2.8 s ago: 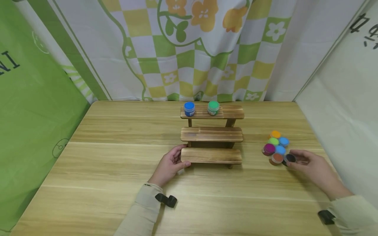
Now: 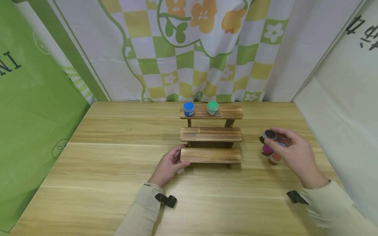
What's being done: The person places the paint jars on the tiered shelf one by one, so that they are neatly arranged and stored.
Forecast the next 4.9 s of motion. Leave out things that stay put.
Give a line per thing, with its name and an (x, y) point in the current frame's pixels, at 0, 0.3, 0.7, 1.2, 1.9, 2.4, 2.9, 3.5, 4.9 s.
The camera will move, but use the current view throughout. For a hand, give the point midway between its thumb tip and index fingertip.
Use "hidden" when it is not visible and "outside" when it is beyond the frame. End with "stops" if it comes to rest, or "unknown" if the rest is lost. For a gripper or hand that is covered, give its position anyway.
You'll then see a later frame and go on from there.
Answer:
black paint jar: (268, 136) (263, 131) (256, 127) (250, 120) (245, 115) (239, 110) (236, 108) stops
right hand: (269, 135) (264, 130) (257, 125) (251, 119) (245, 113) (239, 108) (236, 106) (239, 106) (267, 132)

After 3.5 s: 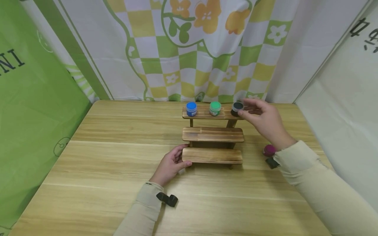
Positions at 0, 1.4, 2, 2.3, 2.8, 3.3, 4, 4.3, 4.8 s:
right hand: (242, 107) (269, 133) (275, 141) (276, 143) (278, 145) (278, 150) (278, 154) (277, 156) (276, 159)

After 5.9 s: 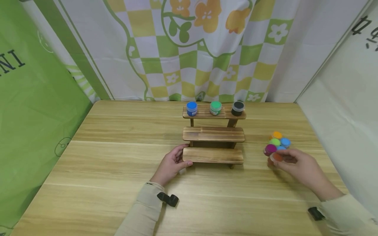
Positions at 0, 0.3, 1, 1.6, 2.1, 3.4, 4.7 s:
reddish-brown paint jar: (275, 160) (274, 157) (269, 152) (262, 148) (256, 142) (219, 130) (195, 131)
right hand: (276, 157) (275, 154) (270, 151) (263, 147) (259, 140) (221, 129) (196, 130)

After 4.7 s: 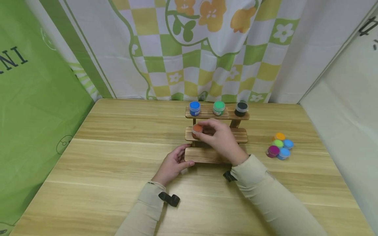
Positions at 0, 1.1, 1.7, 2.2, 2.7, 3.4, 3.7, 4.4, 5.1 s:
right hand: (199, 130) (202, 131) (213, 135) (227, 137) (247, 131) (265, 130) (277, 130) (291, 134) (289, 141)

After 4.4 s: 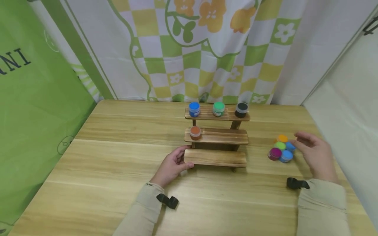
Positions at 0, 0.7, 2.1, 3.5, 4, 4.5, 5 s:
light blue paint jar: (290, 147) (290, 147) (292, 145) (282, 134) (272, 133) (263, 132) (251, 132)
right hand: (293, 136) (292, 143) (292, 141) (284, 132) (274, 131) (265, 130) (252, 131)

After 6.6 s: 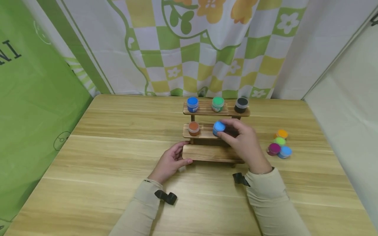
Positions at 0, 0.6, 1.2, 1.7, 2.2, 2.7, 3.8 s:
right hand: (221, 128) (221, 128) (226, 128) (236, 127) (245, 125) (254, 123) (276, 122)

